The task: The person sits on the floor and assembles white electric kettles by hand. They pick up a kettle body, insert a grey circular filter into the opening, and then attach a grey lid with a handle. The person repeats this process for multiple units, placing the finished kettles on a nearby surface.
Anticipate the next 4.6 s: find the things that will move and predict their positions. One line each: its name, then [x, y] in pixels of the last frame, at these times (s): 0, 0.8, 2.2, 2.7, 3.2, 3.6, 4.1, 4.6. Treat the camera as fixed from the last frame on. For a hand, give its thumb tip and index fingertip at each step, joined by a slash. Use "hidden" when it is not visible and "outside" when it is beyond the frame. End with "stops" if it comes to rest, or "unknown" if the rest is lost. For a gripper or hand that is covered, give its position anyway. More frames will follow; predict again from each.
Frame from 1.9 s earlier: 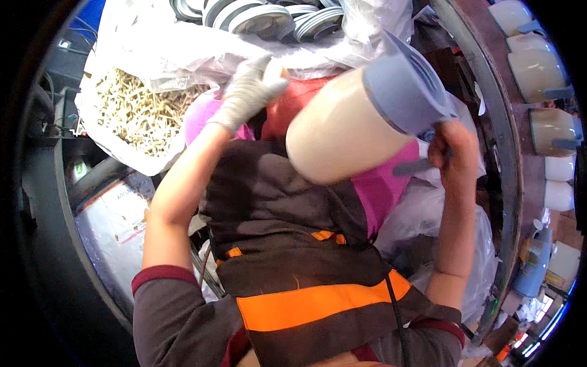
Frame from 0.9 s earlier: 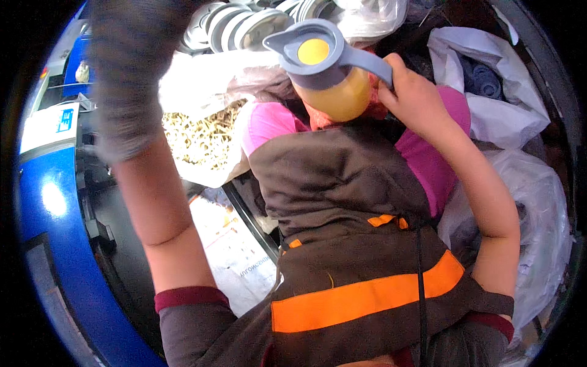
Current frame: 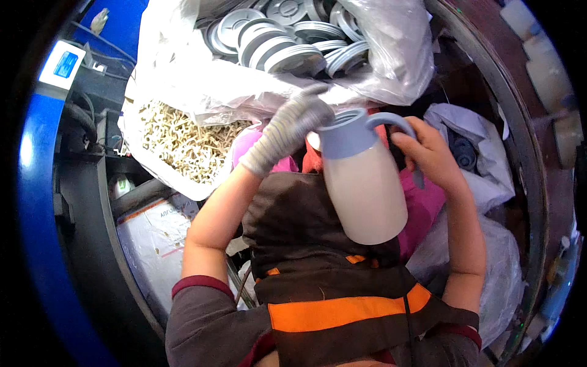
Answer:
cream kettle with grey handled top: [361, 179] [278, 149] [315, 154] [325, 179] hidden hidden hidden hidden
white ring-shaped tool: [314, 139] hidden hidden [324, 133] stops
grey round disc: hidden [350, 85] [390, 149] [397, 210] hidden hidden hidden hidden
left hand: [333, 130]/[336, 114] [197, 149]/[211, 141] [228, 145]/[245, 139] [243, 138]/[263, 130] [467, 353]/[513, 341] [438, 350]/[448, 328] [461, 363]/[480, 348] [186, 226]/[189, 220]
right hand: [394, 135]/[392, 138] [351, 80]/[361, 68] [406, 137]/[386, 93] [395, 184]/[409, 114] unknown

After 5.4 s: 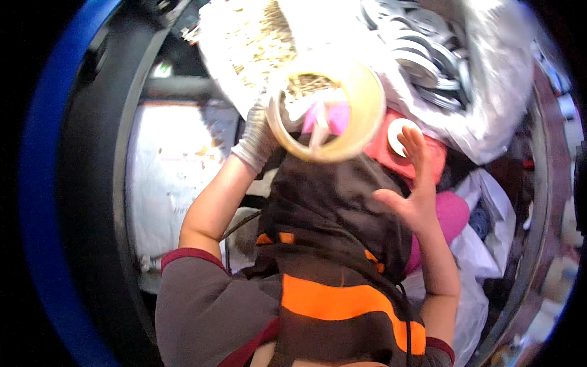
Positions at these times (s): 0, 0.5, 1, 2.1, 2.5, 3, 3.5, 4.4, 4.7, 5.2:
cream kettle body: [327, 106] [414, 203] [404, 190] [395, 234] [400, 236] [402, 253] [389, 237] [387, 230] [379, 240] [375, 251]
grey kettle lid with handle: hidden hidden hidden hidden hidden [461, 251] [448, 190] [436, 184] [414, 192] [413, 215]
left hand: [279, 88]/[299, 84] [413, 187]/[423, 164] [373, 211]/[388, 203] [423, 160]/[400, 174] [426, 175]/[416, 187] [437, 237]/[443, 236] [429, 200]/[434, 203] [410, 146]/[424, 169] [402, 159]/[416, 180] [408, 214]/[416, 205]
right hand: [377, 194]/[415, 132] [396, 216]/[443, 175] [390, 240]/[415, 226] [394, 314]/[393, 318] [405, 310]/[400, 313] [481, 197]/[465, 216] [455, 233]/[460, 219] [462, 208]/[452, 199] [442, 204]/[436, 196] [440, 224]/[429, 221]

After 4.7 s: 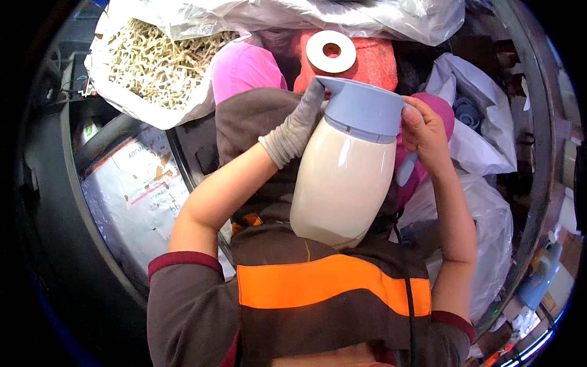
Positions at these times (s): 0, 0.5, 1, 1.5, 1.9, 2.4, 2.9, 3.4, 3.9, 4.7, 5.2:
white ring-shaped tool: [331, 51] [331, 51] [342, 52] outside [413, 2] [443, 15] [350, 24] [337, 59] stops
cream kettle body: [343, 186] [337, 202] [353, 194] [356, 58] [345, 66] [336, 64] [376, 107] [337, 117] [241, 63] [291, 34] [286, 61]
grey kettle lid with handle: [363, 108] [371, 139] [404, 144] [389, 26] [398, 39] [390, 35] [429, 46] [300, 53] [154, 87] [212, 62] [202, 66]
grey round disc: hidden hidden hidden hidden hidden hidden hidden hidden outside [378, 2] [389, 52]
grey round disc: hidden hidden hidden hidden hidden hidden hidden hidden outside [388, 2] [399, 53]
left hand: [319, 79]/[359, 94] [356, 146]/[371, 123] [353, 72]/[349, 33] outside [413, 32]/outside [453, 21]/outside [352, 35]/[357, 8] [307, 44]/[307, 50] [135, 78]/[150, 66] [195, 36]/[217, 30] [187, 46]/[208, 37]
right hand: [405, 109]/[395, 101] [413, 136]/[399, 136] [450, 146]/[446, 165] [422, 45]/[415, 42] [413, 66]/[424, 56] [412, 65]/[422, 53] [462, 83]/[456, 79] [368, 5]/[361, 16] outside [382, 54]/[390, 17] [393, 91]/[404, 21]

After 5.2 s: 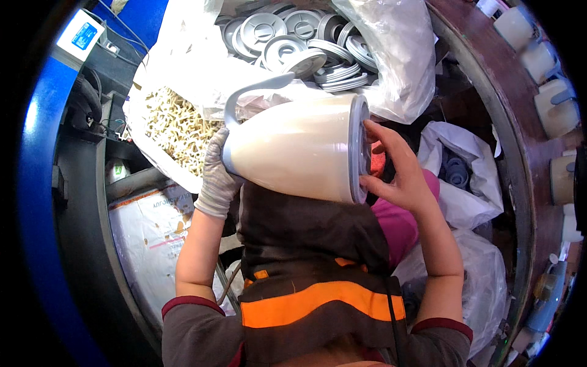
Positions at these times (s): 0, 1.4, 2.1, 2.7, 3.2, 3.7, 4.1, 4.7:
cream kettle body: [293, 149] [551, 143] hidden hidden hidden [568, 147] [568, 147] hidden
grey round disc: [365, 149] [316, 137] hidden hidden hidden hidden hidden hidden
white sack with clear plastic liner: [454, 284] [454, 284] [454, 284] [454, 284] [408, 298] [437, 317] [463, 360] [445, 357]
left hand: [219, 134]/[234, 128] [314, 165]/[320, 137] [381, 138]/[386, 131] [369, 196]/[369, 201] [348, 190]/[349, 192] [337, 192]/[340, 191] [337, 174]/[346, 175] [429, 294]/[452, 275]

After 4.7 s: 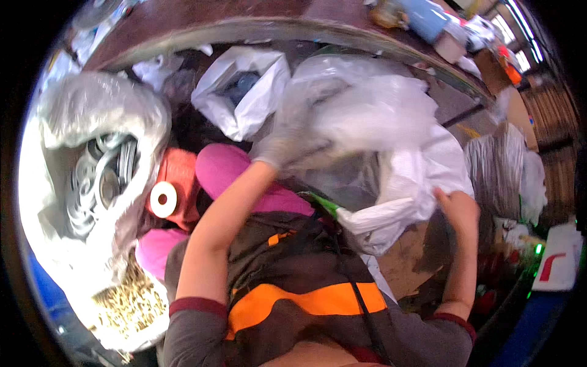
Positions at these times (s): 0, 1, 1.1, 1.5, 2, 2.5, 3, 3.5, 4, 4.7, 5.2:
cream kettle body: hidden [177, 341] [184, 346] [184, 346] [132, 316] [173, 217] [194, 240] [216, 248] [207, 247] [228, 230] [226, 235]
grey kettle lid with handle: hidden hidden hidden hidden hidden hidden hidden hidden hidden [311, 137] [189, 186]
left hand: [326, 149]/[319, 120] [163, 342]/[164, 341] [194, 346]/[189, 350] [183, 351]/[177, 353] [129, 343]/[115, 334] [132, 247]/[135, 242] [193, 240]/[172, 229] [166, 264]/[165, 263] [182, 240]/[178, 234] [190, 209]/[197, 199] [178, 204]/[182, 182]
right hand: [437, 191]/[451, 205] [338, 184]/[335, 181] [341, 178]/[338, 176] [262, 172]/[260, 174] [158, 279]/[145, 264] [209, 212]/[203, 230] [186, 223]/[180, 210] [207, 217]/[209, 202] [205, 159]/[207, 159] [320, 141]/[326, 129] [248, 179]/[235, 190]

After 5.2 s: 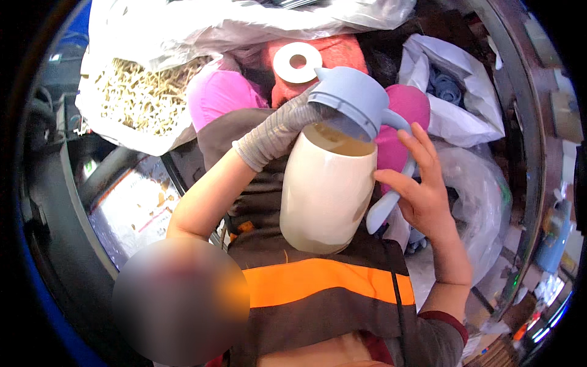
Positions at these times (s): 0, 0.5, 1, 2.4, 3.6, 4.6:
cream kettle body: [327, 188] [324, 194] [327, 185] [322, 198] [372, 64] [321, 60]
grey kettle lid with handle: [350, 101] [356, 106] [368, 89] [338, 126] [444, 43] [322, 18]
left hand: [331, 108]/[348, 87] [333, 132]/[344, 116] [328, 112]/[333, 113] [326, 128]/[336, 116] [320, 67]/[305, 42] unknown
right hand: [402, 180]/[387, 175] [395, 141]/[386, 123] [413, 107]/[401, 98] [379, 132]/[377, 118] [479, 71]/[466, 91] [364, 69]/[378, 55]

